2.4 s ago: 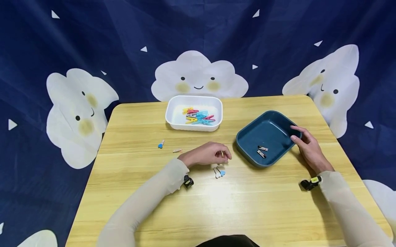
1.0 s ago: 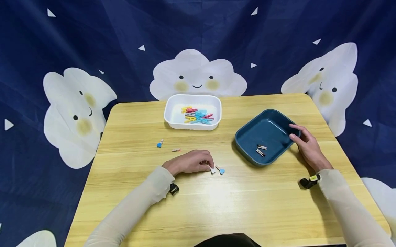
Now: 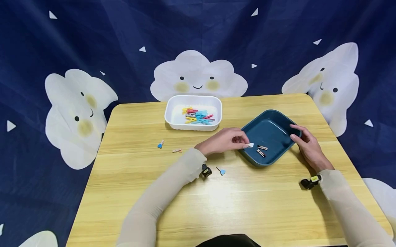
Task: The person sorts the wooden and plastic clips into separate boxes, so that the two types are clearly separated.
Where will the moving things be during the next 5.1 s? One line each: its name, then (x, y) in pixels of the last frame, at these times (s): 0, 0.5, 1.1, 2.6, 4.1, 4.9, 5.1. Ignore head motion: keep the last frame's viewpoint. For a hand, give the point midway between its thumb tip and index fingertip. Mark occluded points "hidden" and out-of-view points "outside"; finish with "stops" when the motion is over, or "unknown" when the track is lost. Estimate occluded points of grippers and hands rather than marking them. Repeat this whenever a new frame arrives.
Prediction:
wooden clip with white heart: (250, 145) (268, 138) (269, 138) (264, 140) stops
wooden clip with light blue heart: (222, 171) (222, 171) (222, 171) (222, 171) (221, 171) (229, 160) (238, 155)
left hand: (247, 146) (264, 138) (266, 136) (254, 141) (218, 170) (226, 159) (235, 154)

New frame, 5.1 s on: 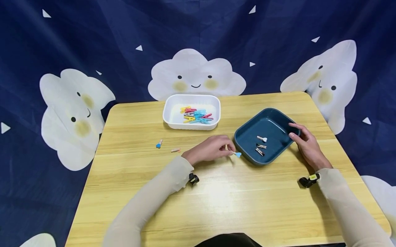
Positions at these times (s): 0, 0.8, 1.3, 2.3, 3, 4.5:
wooden clip with light blue heart: (237, 154) (262, 143) (261, 140) (259, 141) stops
left hand: (233, 154) (258, 142) (258, 139) (257, 137) (251, 138) (182, 142)

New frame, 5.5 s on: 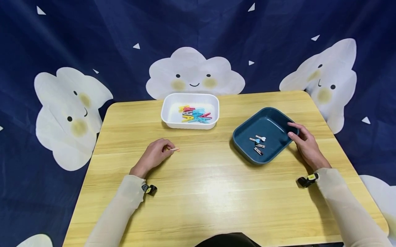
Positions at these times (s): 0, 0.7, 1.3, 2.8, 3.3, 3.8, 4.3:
wooden clip with peach tip: (174, 149) (200, 143) (232, 130) (272, 141) (270, 144) stops
left hand: (173, 150) (199, 144) (230, 131) (271, 140) (269, 141) (260, 140) (244, 139)

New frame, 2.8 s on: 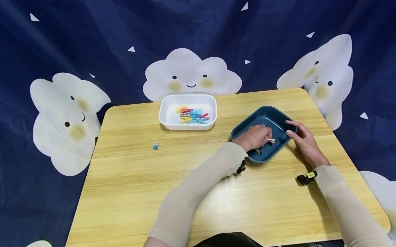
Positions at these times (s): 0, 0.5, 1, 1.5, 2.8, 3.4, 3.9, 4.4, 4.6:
left hand: (269, 139) (267, 140) (258, 139) (242, 139) (173, 145) (155, 146) stops

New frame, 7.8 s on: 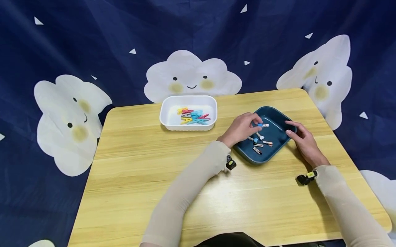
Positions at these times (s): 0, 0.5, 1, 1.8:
wooden clip with blue heart: (262, 126) (270, 132) (266, 134) (264, 134)
left hand: (262, 126) (269, 131) (266, 132) (255, 127)

